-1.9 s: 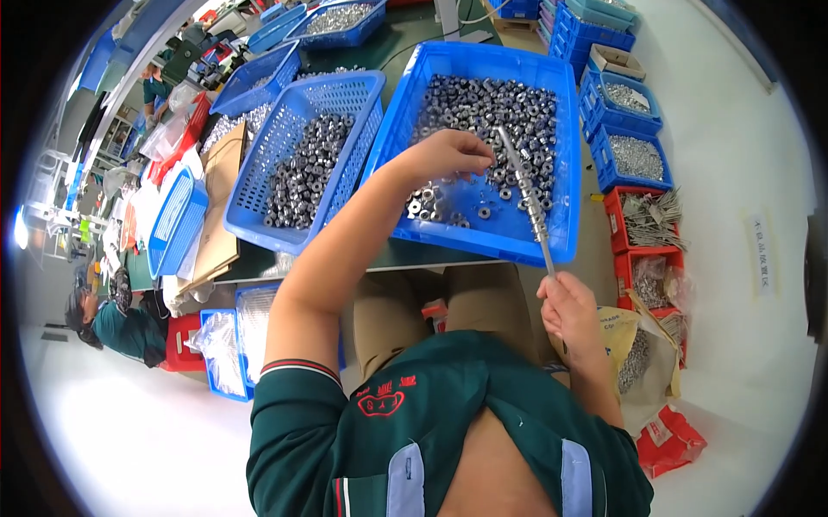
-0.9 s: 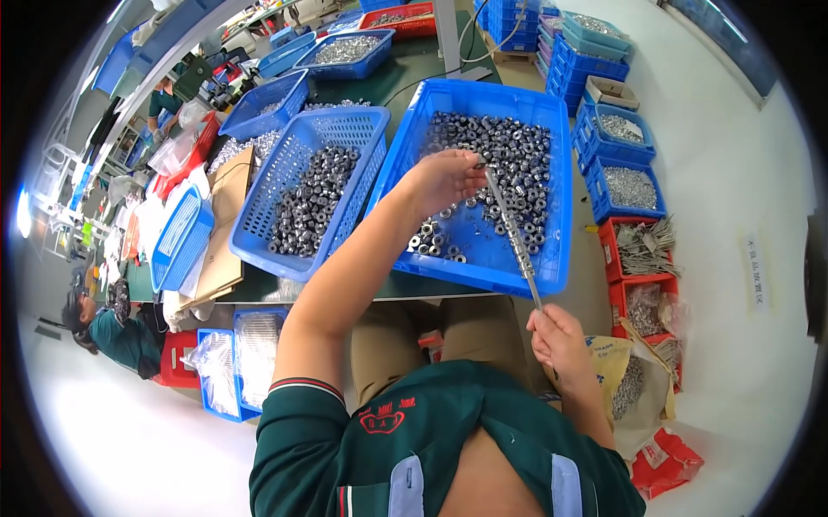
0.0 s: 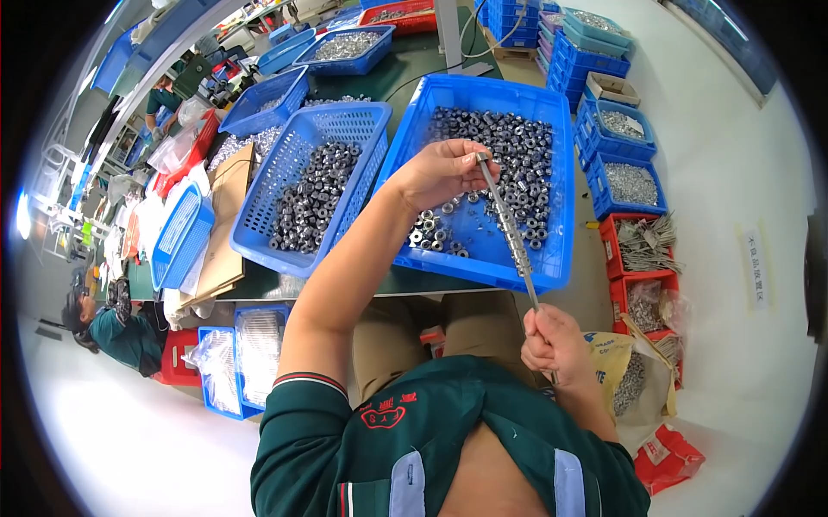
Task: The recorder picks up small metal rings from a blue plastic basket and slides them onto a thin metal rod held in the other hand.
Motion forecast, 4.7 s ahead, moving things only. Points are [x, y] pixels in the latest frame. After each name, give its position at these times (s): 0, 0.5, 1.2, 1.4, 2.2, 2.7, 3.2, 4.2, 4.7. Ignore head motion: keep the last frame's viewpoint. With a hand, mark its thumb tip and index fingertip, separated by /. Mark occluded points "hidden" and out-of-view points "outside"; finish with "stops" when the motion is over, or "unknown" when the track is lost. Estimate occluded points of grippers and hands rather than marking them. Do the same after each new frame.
small metal ring: [481, 158] [480, 157] [495, 189] hidden hidden hidden hidden hidden hidden
left hand: [473, 156]/[487, 153] [475, 156]/[491, 154] [487, 180]/[502, 179] [457, 166]/[464, 167] [457, 177]/[460, 172] [474, 158]/[486, 157] [474, 158]/[481, 158] [461, 180]/[461, 174] [453, 209]/[454, 204]
right hand: [546, 314]/[540, 333] [542, 305]/[538, 331] [541, 297]/[534, 322] [546, 299]/[538, 323] [545, 308]/[542, 328] [538, 306]/[536, 323] [542, 305]/[540, 323] stops

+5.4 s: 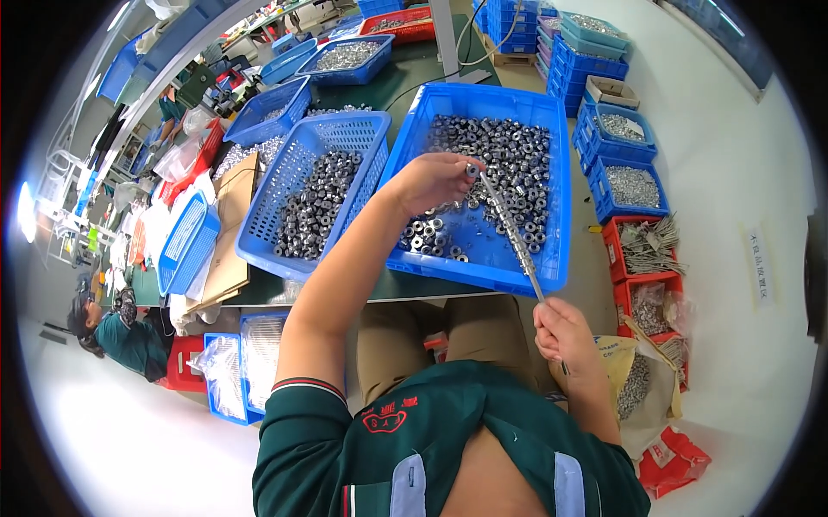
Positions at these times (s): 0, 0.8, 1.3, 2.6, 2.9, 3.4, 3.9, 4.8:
thin metal rod: [528, 265] [530, 260] [530, 263] [527, 265] [521, 263] [475, 234] [358, 218] [531, 235]
left hand: [466, 163]/[483, 168] [450, 184]/[449, 176] [433, 223]/[436, 217] [479, 162]/[488, 167] [485, 178]/[494, 179] [417, 190]/[448, 163] [344, 201]/[358, 179] [436, 235]/[445, 221]
right hand: [545, 307]/[543, 324] [542, 305]/[539, 323] [543, 307]/[541, 326] [541, 307]/[540, 324] [537, 303]/[534, 322] [490, 267]/[491, 287] [339, 200]/[342, 210] [540, 299]/[539, 312]

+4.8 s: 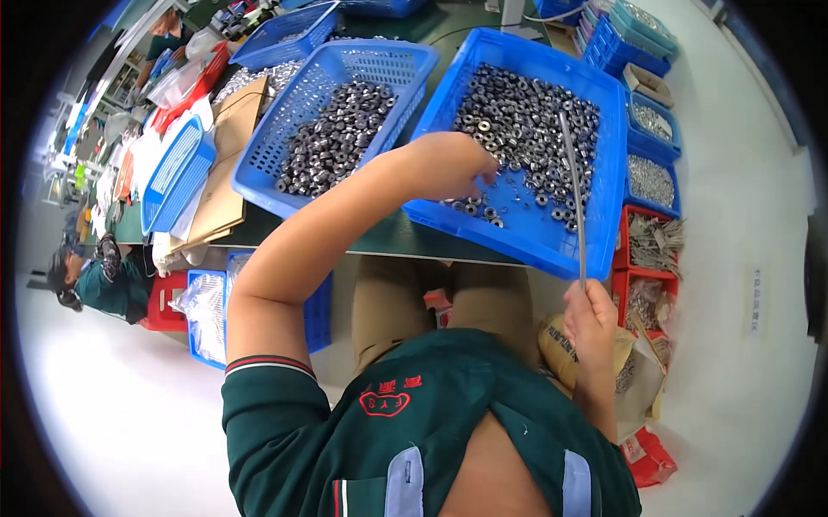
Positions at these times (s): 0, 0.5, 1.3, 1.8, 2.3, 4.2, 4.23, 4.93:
thin metal rod: [578, 217] [572, 222] [560, 221] [558, 222] [555, 220] [568, 228] [567, 230] [567, 235]
left hand: [474, 195]/[484, 180] [463, 213]/[483, 191] [437, 181]/[449, 175] [492, 170]/[499, 157] [478, 202]/[475, 188] [505, 170]/[506, 164] [499, 171]/[501, 165] [486, 208]/[497, 200]
right hand: [576, 287]/[571, 300] [572, 299]/[567, 309] [567, 303]/[565, 311] [566, 303]/[565, 311] [565, 303]/[564, 309] [568, 287]/[560, 299] [569, 289]/[560, 301] [569, 302]/[565, 313]

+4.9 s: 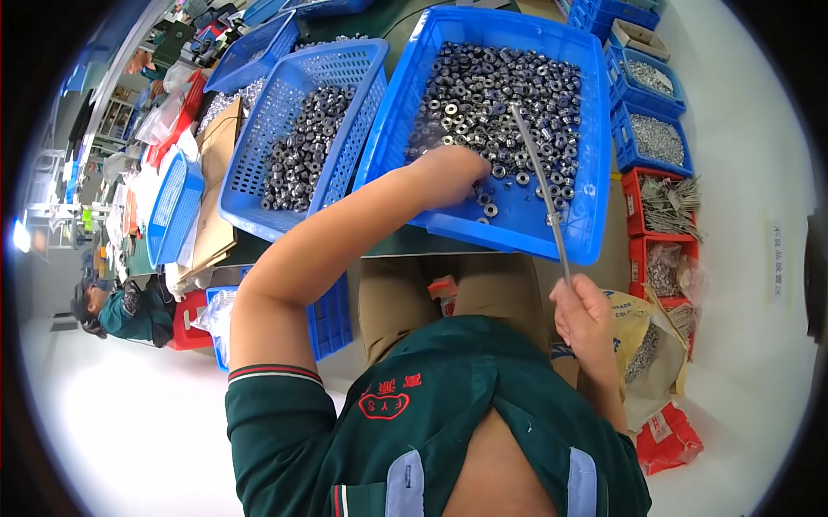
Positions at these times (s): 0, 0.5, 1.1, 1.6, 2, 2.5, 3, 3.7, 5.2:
thin metal rod: [551, 213] [551, 212] [537, 226] [539, 213] [553, 216] [549, 208] [535, 220] [532, 229] [565, 217]
small metal ring: hidden hidden [481, 119] [534, 199] hidden hidden hidden hidden hidden
small metal ring: hidden hidden hidden hidden hidden hidden [477, 115] [491, 146] hidden
left hand: [468, 193]/[480, 183] [471, 185]/[473, 173] [475, 116]/[491, 116] [519, 198]/[531, 190] [448, 182]/[454, 168] [458, 198]/[457, 184] [468, 104]/[482, 111] [491, 132]/[500, 134] [485, 190]/[491, 188]
right hand: [560, 287]/[557, 299] [559, 284]/[556, 298] [556, 291]/[553, 303] [550, 280]/[545, 291] [561, 286]/[557, 299] [561, 283]/[559, 297] [553, 291]/[551, 301] [558, 299]/[551, 316] [574, 282]/[569, 299]

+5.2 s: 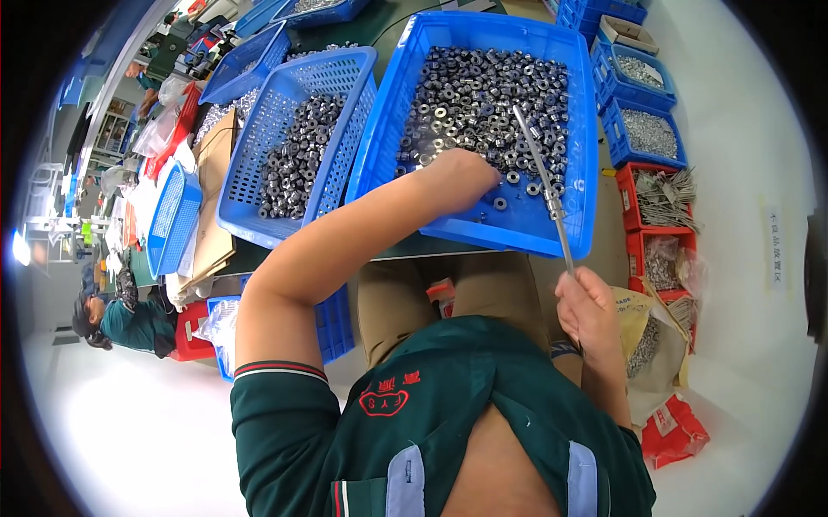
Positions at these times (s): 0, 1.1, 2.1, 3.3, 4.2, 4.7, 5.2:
thin metal rod: [556, 213] [547, 220] [554, 215] hidden [553, 217] [535, 220] [535, 217]
small metal ring: hidden hidden hidden hidden hidden [478, 115] [501, 135]
left hand: [477, 190]/[484, 188] [526, 157]/[527, 160] [495, 110]/[499, 116] [518, 140]/[524, 152] [482, 120]/[481, 123] [479, 106]/[490, 115] [497, 124]/[510, 133]

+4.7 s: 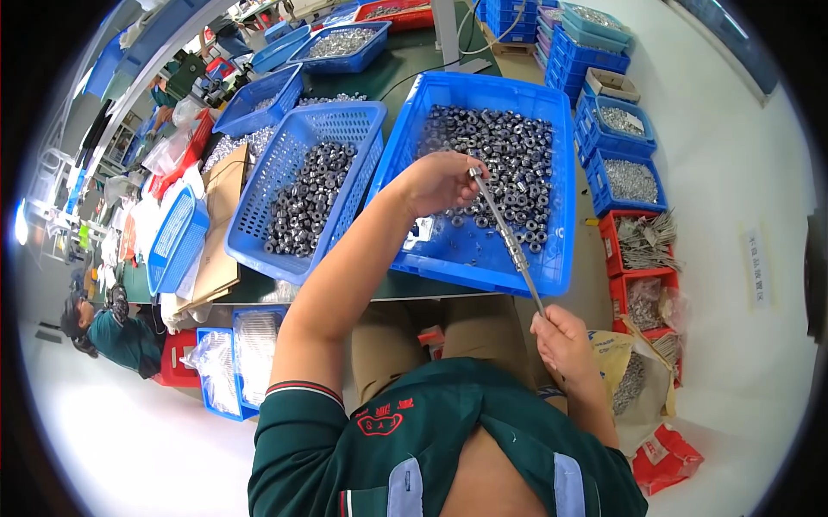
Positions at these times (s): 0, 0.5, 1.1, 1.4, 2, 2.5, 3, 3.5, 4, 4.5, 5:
small metal ring: [474, 172] [493, 189] hidden hidden hidden hidden hidden hidden hidden hidden hidden
small metal ring: hidden hidden hidden hidden [479, 174] [478, 171] [494, 201] hidden hidden hidden hidden
left hand: [475, 163]/[484, 172] [491, 180]/[501, 188] [477, 176]/[476, 179] [459, 222]/[464, 213] [475, 176]/[480, 170] [473, 168]/[480, 167] [485, 196]/[500, 191] [449, 209]/[450, 199] [465, 212]/[454, 206] [468, 167]/[467, 166] [469, 179]/[478, 171]

